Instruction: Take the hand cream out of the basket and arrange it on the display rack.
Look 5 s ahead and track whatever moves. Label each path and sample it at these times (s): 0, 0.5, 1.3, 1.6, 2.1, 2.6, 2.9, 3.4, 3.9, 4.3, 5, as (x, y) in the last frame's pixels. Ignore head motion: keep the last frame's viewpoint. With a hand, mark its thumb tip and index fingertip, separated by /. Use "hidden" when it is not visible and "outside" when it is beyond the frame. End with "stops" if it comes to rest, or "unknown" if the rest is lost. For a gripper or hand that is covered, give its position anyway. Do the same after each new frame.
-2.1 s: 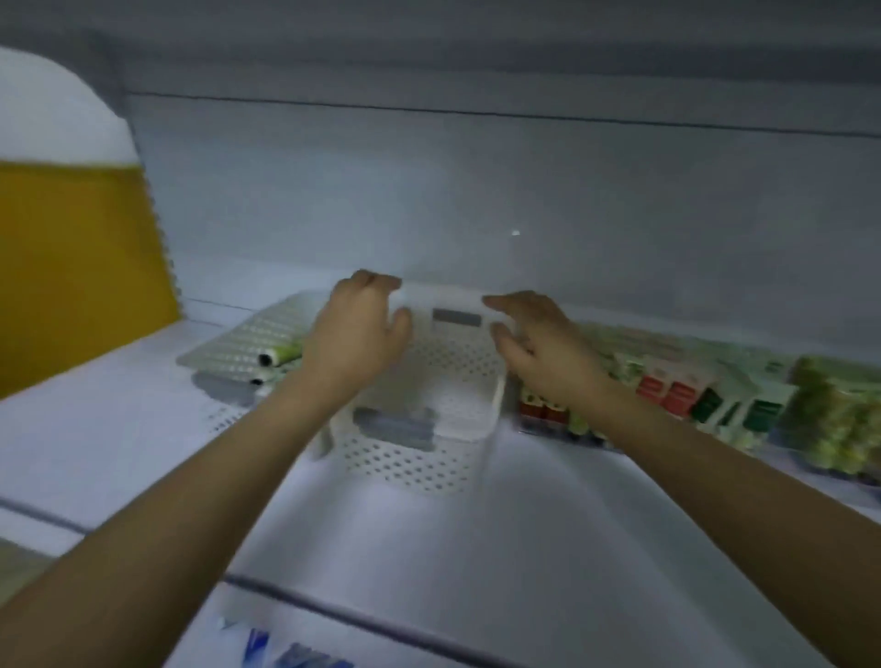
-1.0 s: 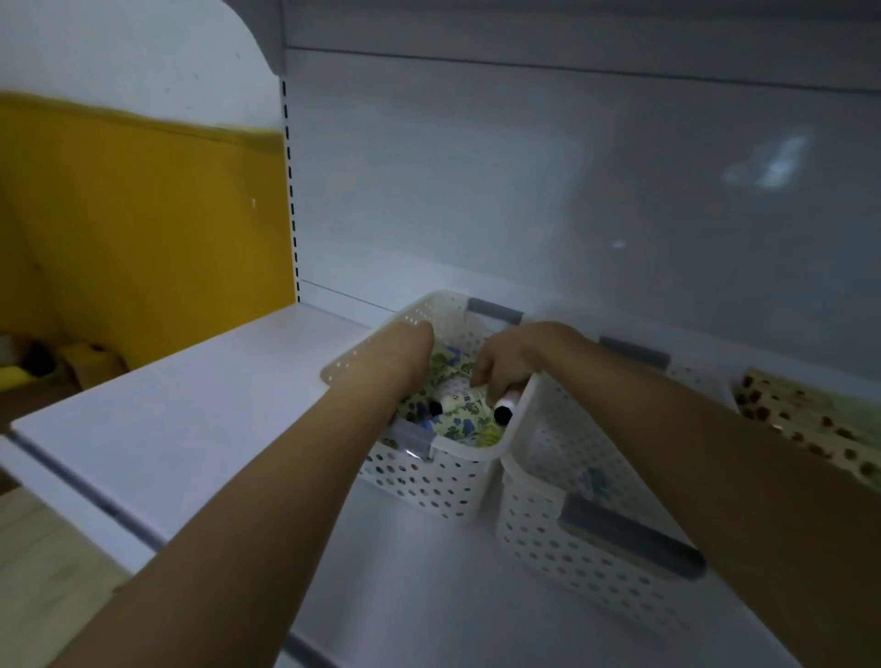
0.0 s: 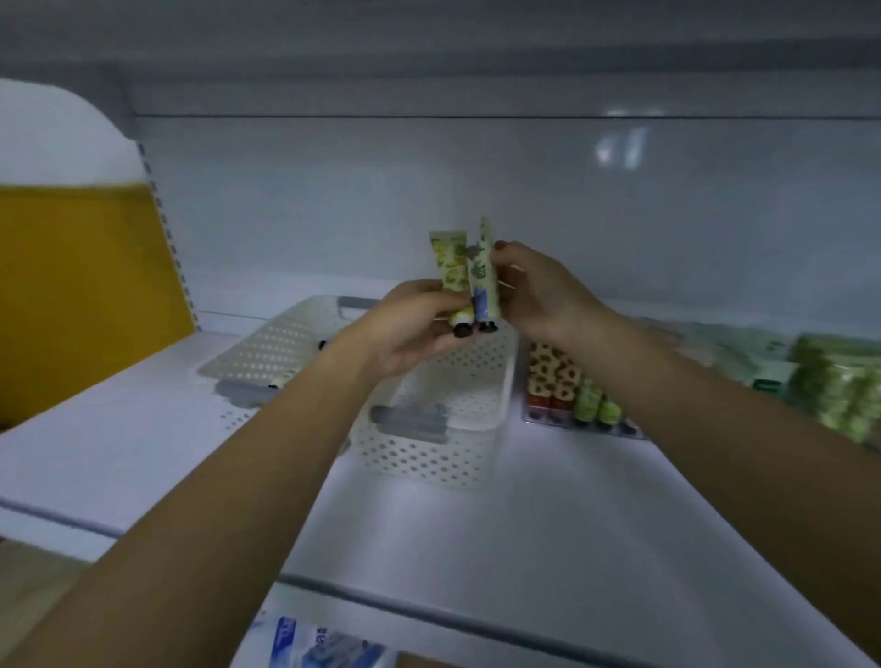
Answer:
yellow-green hand cream tube: (453, 280) (745, 384) (829, 398) (813, 386) (805, 382) (812, 381) (830, 389) outside outside outside outside
blueberry-print hand cream tube: (485, 278) (784, 390) (866, 398) outside (831, 326) (807, 348) (802, 354) (794, 364) stops
left hand: (468, 298)/(483, 296) (766, 413)/(761, 393) (836, 440)/(849, 416) (827, 425)/(826, 398) (810, 420)/(826, 402) (818, 424)/(830, 406) (830, 427)/(844, 404) (837, 470)/(830, 429) (832, 471)/(830, 433) (813, 393)/(806, 370) (293, 350)/(300, 338)
right hand: (487, 262)/(488, 262) (762, 383)/(757, 369) (850, 411)/(849, 414) (873, 376)/outside (818, 320)/(830, 308) (796, 347)/(801, 331) (851, 373)/(831, 364) outside (854, 422)/(870, 404) (875, 344)/outside (335, 331)/(330, 331)

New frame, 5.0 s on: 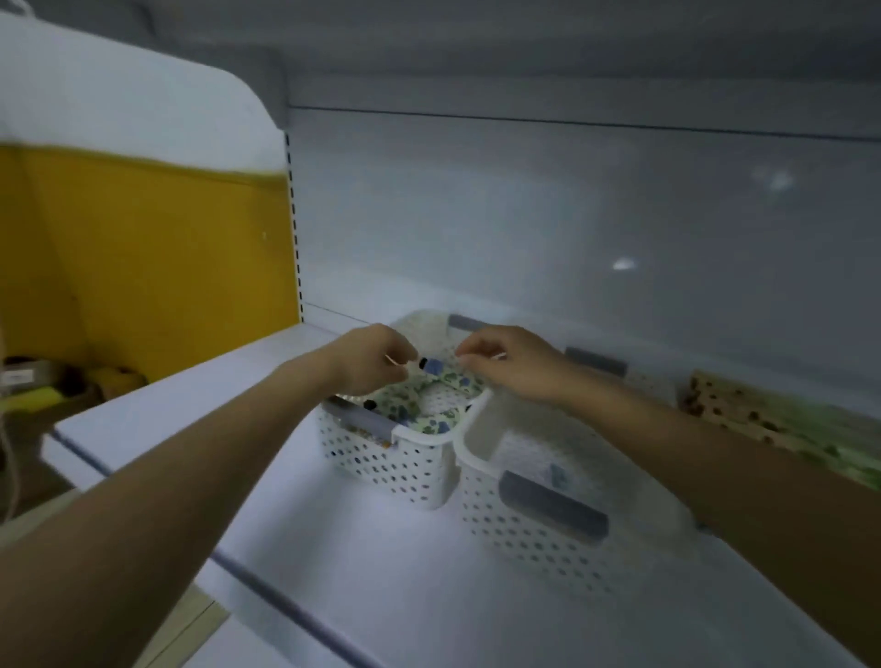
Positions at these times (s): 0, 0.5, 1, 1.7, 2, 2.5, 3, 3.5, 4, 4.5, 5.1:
blueberry-print hand cream tube: (438, 420) (429, 423) (428, 372) outside outside outside outside outside outside outside outside
blueberry-print hand cream tube: (396, 406) (400, 407) (396, 403) outside outside outside outside outside outside outside outside
left hand: (404, 370)/(411, 357) (390, 403)/(395, 381) (396, 400)/(394, 395) outside outside outside outside outside outside outside outside
right hand: (455, 359)/(448, 356) (441, 423)/(439, 408) (437, 354)/(440, 352) outside outside outside outside outside outside outside outside

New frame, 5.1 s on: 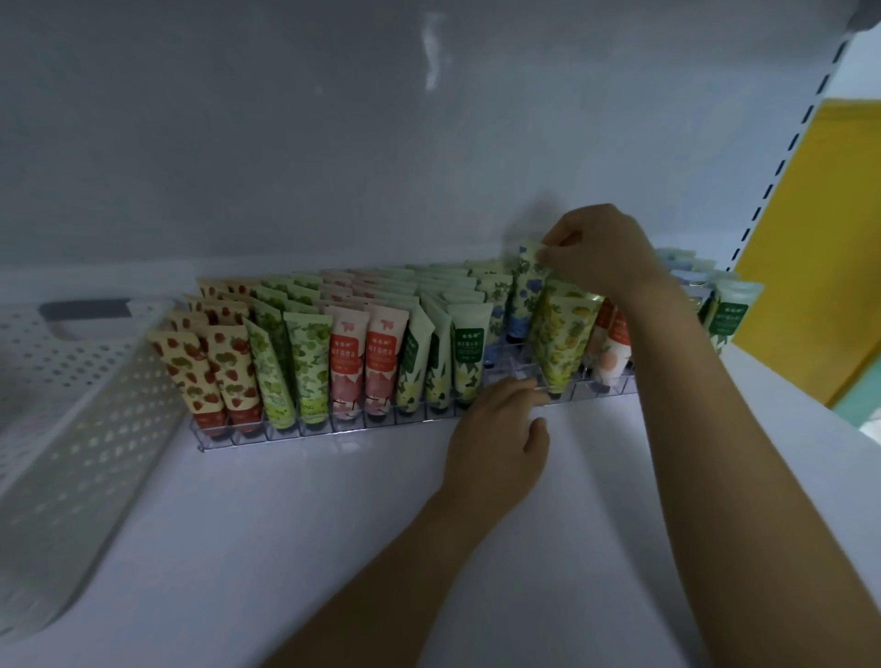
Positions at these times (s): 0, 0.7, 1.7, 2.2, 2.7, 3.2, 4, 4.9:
blueberry-print hand cream tube: (526, 292) (517, 315) stops
blueberry-print hand cream tube: outside outside outside outside outside outside (542, 302) (495, 336)
blueberry-print hand cream tube: hidden hidden outside outside outside outside (458, 326) (470, 342)
left hand: (539, 412)/(542, 392) (540, 402)/(547, 386) outside outside outside outside (472, 340)/(455, 312) (473, 368)/(462, 338)
right hand: (542, 244)/(538, 243) (529, 220)/(522, 210) outside outside outside outside (550, 268)/(569, 258) (485, 239)/(490, 246)

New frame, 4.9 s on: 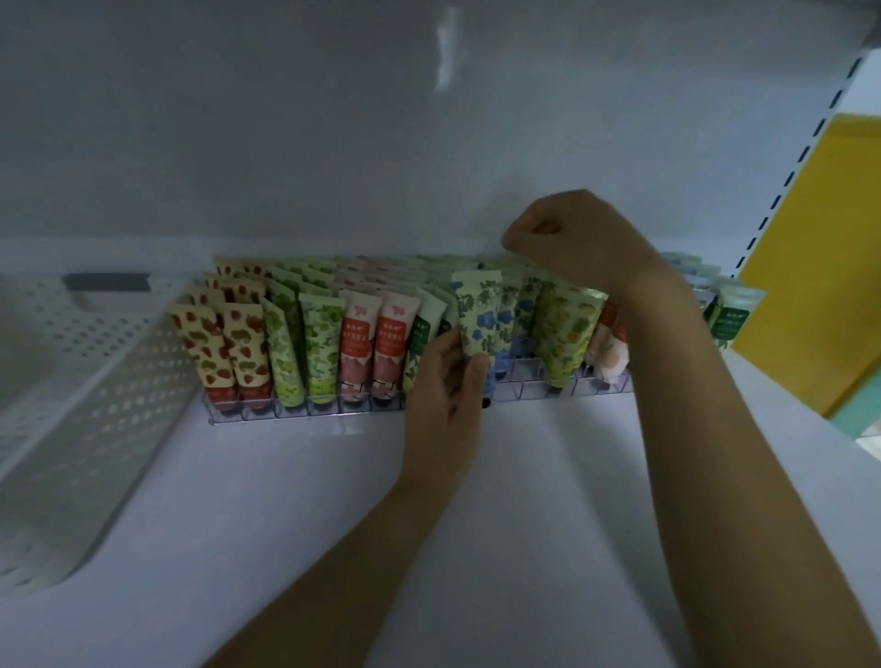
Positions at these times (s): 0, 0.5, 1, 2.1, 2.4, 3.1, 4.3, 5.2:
blueberry-print hand cream tube: (479, 331) (518, 318) (537, 303) (532, 309) (528, 327) (504, 344) stops
left hand: (480, 357)/(470, 327) (520, 380)/(514, 348) (515, 417)/(520, 401) (512, 415)/(518, 409) (513, 416)/(519, 410) (383, 339)/(403, 329) outside outside
right hand: (499, 233)/(503, 239) (520, 261)/(514, 257) (544, 256)/(545, 252) (535, 268)/(535, 262) (527, 278)/(528, 273) (374, 199)/(356, 201) outside outside

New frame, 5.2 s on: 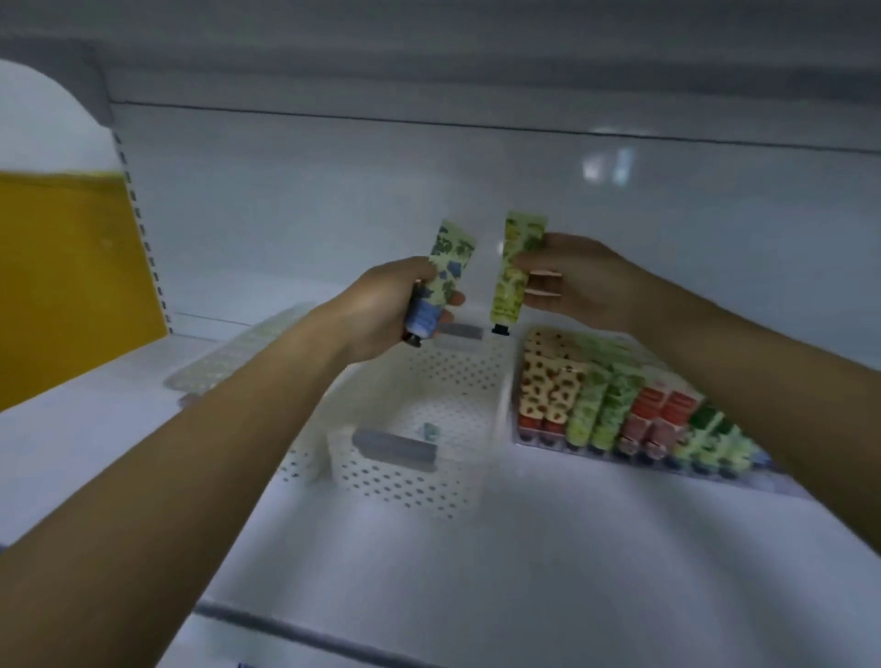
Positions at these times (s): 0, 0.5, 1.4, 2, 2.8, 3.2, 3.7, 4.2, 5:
yellow-green hand cream tube: (515, 271) outside outside outside stops
blueberry-print hand cream tube: (438, 282) (815, 431) (826, 474) (829, 471) outside (809, 437) (798, 439) (829, 435) (829, 435)
left hand: (433, 272)/(452, 287) (811, 434)/(820, 427) (817, 476)/(824, 488) (818, 468)/(847, 471) (820, 555)/(795, 548) (822, 547)/(793, 549) (820, 543)/(795, 533) (641, 393)/(636, 382) (279, 433)/(295, 416)
right hand: (510, 260)/(501, 250) outside outside outside outside (799, 451)/(812, 428) (808, 457)/(811, 437) (731, 350)/(729, 327) (316, 391)/(323, 381)

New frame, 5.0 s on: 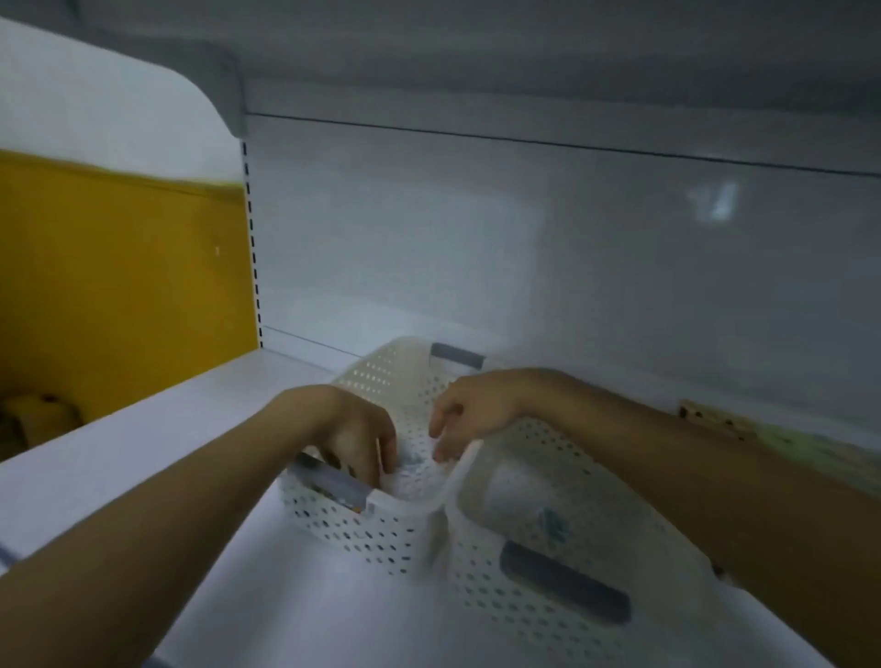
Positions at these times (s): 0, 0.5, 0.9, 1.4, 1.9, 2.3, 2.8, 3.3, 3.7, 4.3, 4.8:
pink and red hand cream tube: hidden hidden (418, 377) (643, 364) outside hidden outside outside outside stops
blue and orange hand cream tube: hidden hidden (395, 485) (499, 350) outside outside outside outside outside outside outside
left hand: (375, 498)/(391, 476) (385, 478)/(385, 485) (366, 497)/(379, 474) (490, 371)/(494, 358) outside outside outside outside outside outside outside
right hand: (424, 454)/(425, 436) (414, 462)/(427, 452) (421, 377)/(415, 372) (619, 351)/(603, 355) outside outside outside outside outside outside outside

